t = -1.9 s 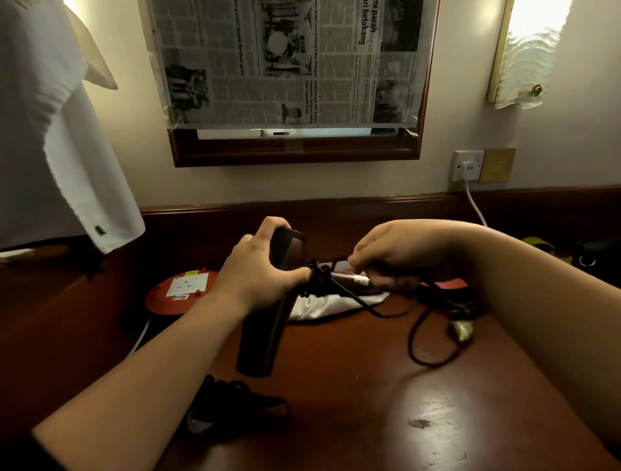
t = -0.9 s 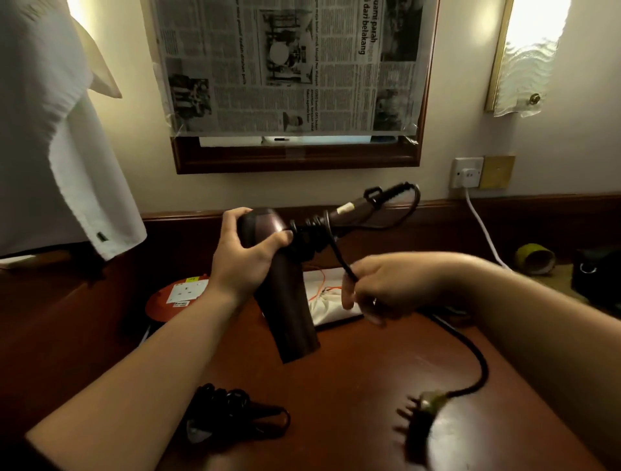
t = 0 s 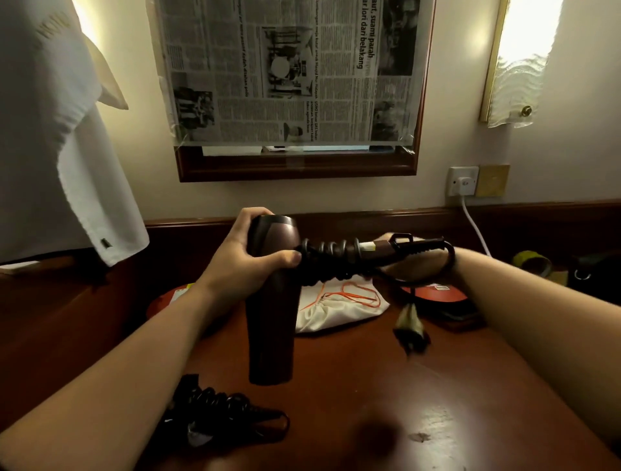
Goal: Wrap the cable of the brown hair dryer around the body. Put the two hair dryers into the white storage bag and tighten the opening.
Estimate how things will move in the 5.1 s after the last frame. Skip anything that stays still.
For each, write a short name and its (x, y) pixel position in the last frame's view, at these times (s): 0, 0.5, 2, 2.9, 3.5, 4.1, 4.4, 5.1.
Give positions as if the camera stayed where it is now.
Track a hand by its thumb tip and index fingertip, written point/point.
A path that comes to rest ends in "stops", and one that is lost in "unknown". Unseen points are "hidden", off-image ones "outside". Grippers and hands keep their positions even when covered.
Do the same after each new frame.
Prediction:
brown hair dryer: (281, 277) (273, 271) (439, 373) (437, 368) (445, 352) stops
white drawstring storage bag: (335, 303) (335, 303) (335, 303) (335, 303) (324, 297) (328, 316) (331, 317) (323, 315)
left hand: (297, 258)/(278, 218) (286, 252)/(256, 218) (476, 356)/(432, 322) (445, 345)/(433, 318) (309, 310)/(296, 306) (314, 347)/(303, 348) (333, 349)/(331, 342) (244, 314)/(244, 308)
right hand: (369, 278)/(372, 283) (353, 257)/(359, 264) (477, 371)/(468, 329) (440, 363)/(438, 314) (345, 328)/(342, 302) (329, 334)/(335, 329) (338, 351)/(340, 350) (385, 295)/(381, 297)

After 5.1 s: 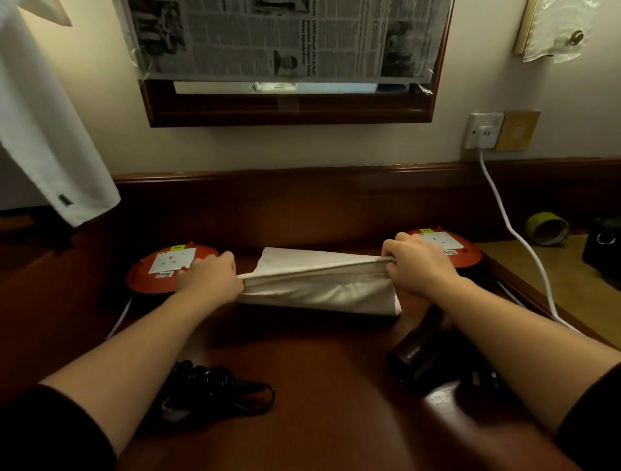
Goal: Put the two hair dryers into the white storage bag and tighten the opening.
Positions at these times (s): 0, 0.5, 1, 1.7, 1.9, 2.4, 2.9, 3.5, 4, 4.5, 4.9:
brown hair dryer: (437, 348) (437, 348) (437, 348) (445, 334) (460, 329) (427, 315) (363, 314) (330, 319) (345, 331) (360, 343) (334, 224)
white drawstring storage bag: (320, 282) (310, 311) (296, 284) (297, 290) (297, 290) (297, 290) (297, 290) (299, 283) (308, 293) (315, 298) (314, 295)
left hand: (233, 280)/(233, 273) (277, 292)/(258, 316) (306, 323)/(295, 293) (431, 344)/(418, 299) (450, 363)/(429, 301) (411, 342)/(405, 286) (295, 328)/(292, 328) (286, 294)/(287, 300) (300, 311)/(296, 312) (250, 348)/(229, 351) (214, 236)/(203, 255)
right hand: (390, 260)/(386, 262) (352, 293)/(365, 303) (336, 308)/(337, 288) (463, 331)/(464, 283) (497, 371)/(495, 316) (447, 334)/(448, 277) (391, 325)/(388, 274) (349, 319)/(362, 288) (368, 321)/(375, 330) (407, 322)/(416, 325) (415, 208)/(419, 217)

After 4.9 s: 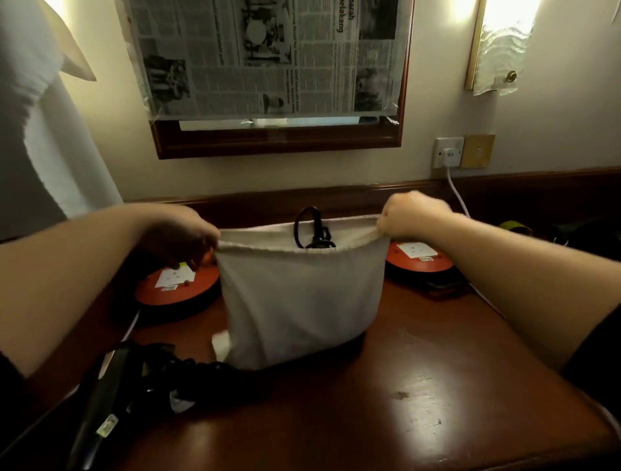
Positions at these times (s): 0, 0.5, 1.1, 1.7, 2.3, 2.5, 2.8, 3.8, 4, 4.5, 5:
black hair dryer: (131, 384) (131, 384) (131, 384) (131, 384) (131, 384) (131, 384) (131, 384) (106, 371) (180, 348) (308, 316) (297, 337)
white drawstring storage bag: (301, 296) (290, 261) (302, 242) (306, 309) (312, 304) (312, 304) (312, 304) (312, 304) (312, 304) (293, 289) (303, 291)
left hand: (215, 249)/(207, 265) (210, 174)/(219, 189) (222, 236)/(221, 239) (260, 291)/(243, 299) (280, 284)/(272, 277) (272, 288)/(266, 280) (248, 300)/(241, 288) (149, 338)/(140, 317) (210, 316)/(206, 294) (274, 351)/(268, 350) (258, 311)/(258, 316)
right hand: (383, 220)/(388, 227) (376, 176)/(376, 190) (387, 215)/(376, 219) (365, 311)/(372, 281) (283, 322)/(290, 295) (273, 328)/(292, 302) (256, 322)/(267, 301) (180, 381)/(164, 316) (244, 371)/(227, 307) (354, 347)/(341, 292) (340, 358)/(321, 308)

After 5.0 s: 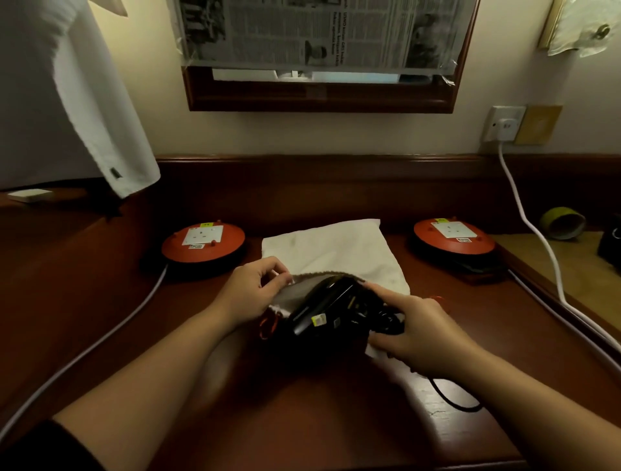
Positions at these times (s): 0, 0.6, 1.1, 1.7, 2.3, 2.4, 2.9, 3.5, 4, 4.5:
black hair dryer: (335, 306) (322, 297) (314, 304) (328, 335) (328, 335) (326, 317) (305, 168) (320, 211) (332, 244) hidden
white drawstring storage bag: (335, 260) (337, 261) (332, 268) (317, 267) (326, 277) (322, 268) (322, 225) (319, 193) (331, 246) (320, 289)
left hand: (289, 276)/(289, 282) (294, 277)/(296, 281) (298, 273)/(292, 278) (307, 294)/(310, 295) (249, 322)/(240, 337) (244, 300)/(234, 320) (225, 160)/(219, 169) (241, 123)/(251, 121) (231, 225)/(244, 234) (232, 338)/(210, 355)
right hand: (375, 332)/(358, 278) (341, 317)/(340, 285) (322, 323)/(334, 283) (317, 293)/(333, 273) (421, 321)/(418, 326) (422, 296)/(418, 302) (428, 149)/(429, 166) (408, 120)/(400, 123) (416, 247)/(426, 260) (426, 329)/(439, 354)

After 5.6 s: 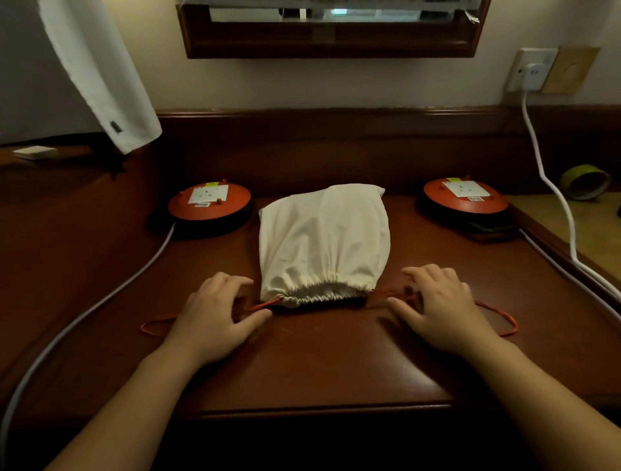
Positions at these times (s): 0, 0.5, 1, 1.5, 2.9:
white drawstring storage bag: (325, 245) (324, 247) (326, 246) (326, 250) (328, 214)
left hand: (266, 311)/(256, 292) (255, 304)/(237, 324) (231, 289)/(230, 293) (292, 203)/(295, 199) (324, 235)/(309, 206)
right hand: (391, 298)/(400, 279) (392, 294)/(408, 311) (426, 283)/(428, 288) (359, 194)/(352, 191) (322, 242)/(332, 213)

